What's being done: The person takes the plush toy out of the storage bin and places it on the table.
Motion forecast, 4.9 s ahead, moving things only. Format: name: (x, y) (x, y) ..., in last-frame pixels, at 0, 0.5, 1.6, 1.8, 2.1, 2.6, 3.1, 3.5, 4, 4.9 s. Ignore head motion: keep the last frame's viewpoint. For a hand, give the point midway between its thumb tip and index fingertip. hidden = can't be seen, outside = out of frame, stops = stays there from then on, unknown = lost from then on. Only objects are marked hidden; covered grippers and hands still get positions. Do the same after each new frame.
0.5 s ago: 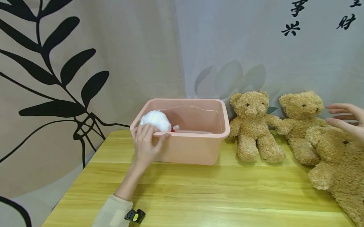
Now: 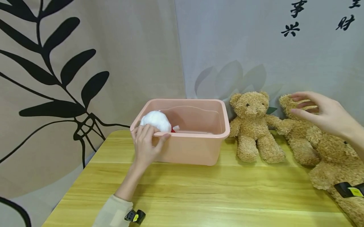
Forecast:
white plush dog in red sweater: (158, 123) (158, 123) (158, 123) (158, 123) (158, 123) (157, 122) (162, 122) (168, 122) (169, 122) (189, 104)
right hand: (285, 103) (243, 103) (181, 117) (172, 117) (165, 115) (154, 120) (159, 117) (163, 112) (164, 112) (193, 83)

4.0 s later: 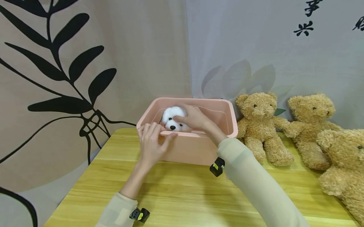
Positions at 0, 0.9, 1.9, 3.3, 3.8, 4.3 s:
white plush dog in red sweater: (175, 121) (196, 104) (257, 87) (297, 172) (291, 183) hidden
right hand: (170, 111) (200, 82) (270, 65) (304, 151) (291, 165) unknown

